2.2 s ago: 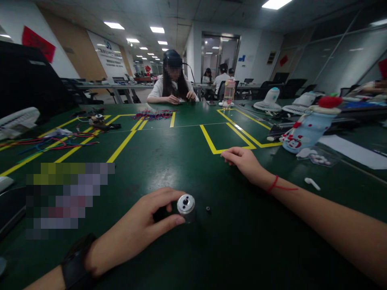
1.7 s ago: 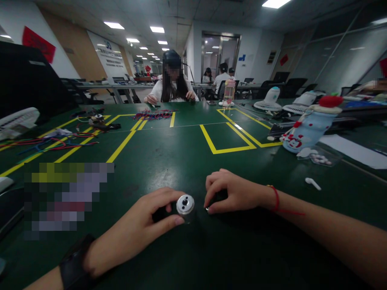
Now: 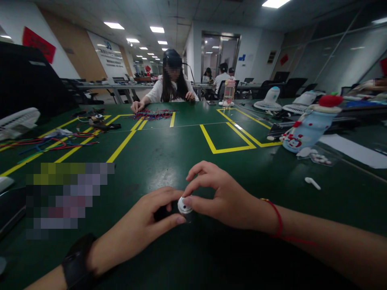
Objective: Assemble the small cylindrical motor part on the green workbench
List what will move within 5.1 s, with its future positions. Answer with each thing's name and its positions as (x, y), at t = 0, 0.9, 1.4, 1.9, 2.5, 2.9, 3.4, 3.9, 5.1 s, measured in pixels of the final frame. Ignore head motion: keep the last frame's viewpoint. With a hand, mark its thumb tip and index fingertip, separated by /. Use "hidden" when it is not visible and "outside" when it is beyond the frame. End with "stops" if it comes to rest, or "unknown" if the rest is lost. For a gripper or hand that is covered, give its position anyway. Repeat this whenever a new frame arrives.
small metal ring: (206, 214) (206, 214) (206, 214) (187, 194) (188, 202) (188, 202) (196, 205) (204, 209) (207, 208)
right hand: (187, 202)/(185, 198) (215, 166)/(213, 167) (217, 184)/(215, 179) (192, 198)/(190, 192) (202, 175)/(200, 172) (225, 151)/(224, 155) (192, 208)/(188, 200) (208, 214)/(204, 209) (212, 215)/(208, 206)

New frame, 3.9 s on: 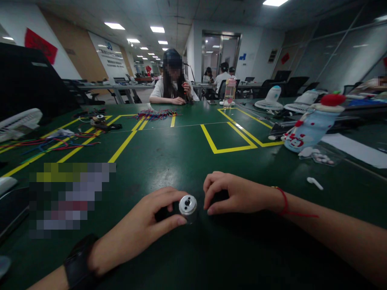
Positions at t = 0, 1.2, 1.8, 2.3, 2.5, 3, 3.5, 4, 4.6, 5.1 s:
small metal ring: (207, 211) (210, 210) (180, 201) (190, 203) (190, 203) (190, 203) (203, 206) (212, 216) (212, 216) (187, 202)
left hand: (186, 217)/(194, 201) (188, 217)/(196, 200) (177, 217)/(185, 200) (186, 218)/(193, 203) (187, 219)/(195, 204) (187, 218)/(195, 202) (185, 220)/(195, 201) (185, 220)/(194, 202) (188, 223)/(198, 207) (185, 223)/(193, 202)
right hand: (211, 216)/(207, 211) (215, 217)/(211, 208) (182, 206)/(178, 200) (225, 150)/(224, 158) (230, 146)/(228, 154) (201, 189)/(199, 186) (207, 211)/(202, 206) (214, 186)/(210, 184) (221, 197)/(217, 189) (192, 209)/(189, 203)

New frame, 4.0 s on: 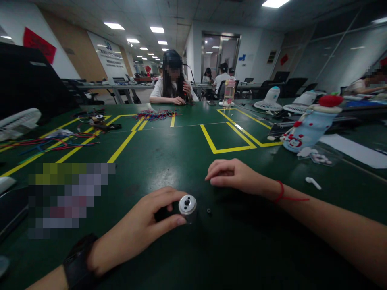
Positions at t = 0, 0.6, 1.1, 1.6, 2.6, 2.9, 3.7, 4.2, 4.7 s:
small metal ring: (209, 211) (209, 211) (187, 199) (189, 204) (190, 198) (209, 205) (209, 208) (209, 208) (179, 200)
left hand: (184, 217)/(193, 199) (187, 219)/(197, 204) (184, 219)/(192, 199) (185, 219)/(194, 202) (187, 220)/(195, 201) (189, 217)/(197, 199) (188, 214)/(196, 199) (184, 213)/(190, 200) (178, 217)/(185, 201)
right hand: (212, 184)/(208, 182) (219, 194)/(216, 187) (191, 205)/(188, 199) (221, 155)/(222, 160) (193, 201)/(191, 197) (212, 210)/(208, 206) (219, 164)/(218, 165) (214, 212)/(208, 203) (183, 205)/(178, 200)

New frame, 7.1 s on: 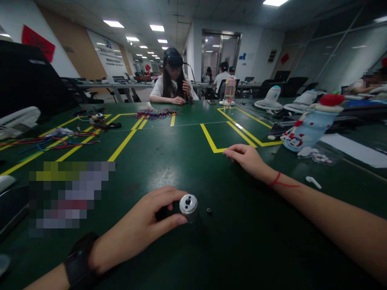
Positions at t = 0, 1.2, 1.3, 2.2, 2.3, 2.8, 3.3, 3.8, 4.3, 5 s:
small metal ring: (209, 210) (192, 201) (194, 200) (194, 200) (197, 197) (217, 208) (211, 209) (211, 209) (207, 189) (196, 201)
left hand: (186, 216)/(194, 198) (189, 217)/(196, 203) (189, 216)/(196, 200) (194, 214)/(203, 197) (194, 212)/(202, 196) (199, 216)/(206, 199) (188, 214)/(196, 197) (188, 217)/(196, 200) (193, 212)/(201, 196) (194, 215)/(201, 201)
right hand: (224, 152)/(223, 155) (196, 206)/(193, 199) (204, 186)/(202, 182) (210, 180)/(208, 179) (203, 197)/(200, 191) (225, 213)/(219, 209) (221, 160)/(220, 164) (222, 159)/(222, 163) (210, 194)/(208, 191) (231, 147)/(230, 152)

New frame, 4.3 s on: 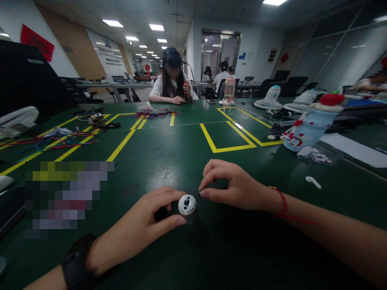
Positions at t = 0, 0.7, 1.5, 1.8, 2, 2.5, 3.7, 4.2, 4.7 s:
small metal ring: (200, 193) (187, 206) (187, 206) (193, 192) (209, 209) (214, 213) (188, 200) (187, 204) (187, 204)
left hand: (184, 217)/(193, 200) (185, 222)/(193, 206) (183, 223)/(191, 206) (183, 222)/(192, 204) (189, 217)/(198, 200) (190, 217)/(199, 200) (186, 218)/(190, 205) (185, 218)/(192, 202) (183, 225)/(191, 209)
right hand: (202, 199)/(200, 196) (227, 149)/(226, 153) (195, 199)/(192, 188) (196, 200)/(195, 196) (214, 214)/(210, 209) (219, 169)/(217, 169) (190, 208)/(185, 200) (196, 194)/(196, 190) (229, 146)/(227, 152)

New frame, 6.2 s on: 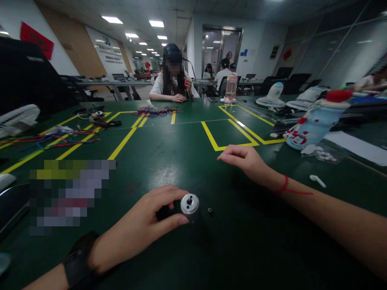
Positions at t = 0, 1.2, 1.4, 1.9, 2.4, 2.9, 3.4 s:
small metal ring: (210, 210) (197, 204) (198, 206) (198, 206) (180, 214) (215, 222) (216, 230)
left hand: (187, 217)/(196, 201) (194, 224)/(200, 207) (195, 225)/(203, 206) (195, 229)/(203, 211) (181, 235)/(189, 217) (192, 227)/(200, 208) (187, 233)/(196, 214)
right hand: (221, 160)/(219, 162) (202, 213)/(197, 205) (210, 200)/(207, 194) (247, 135)/(243, 144) (183, 222)/(181, 212) (224, 233)/(214, 225) (241, 140)/(237, 146)

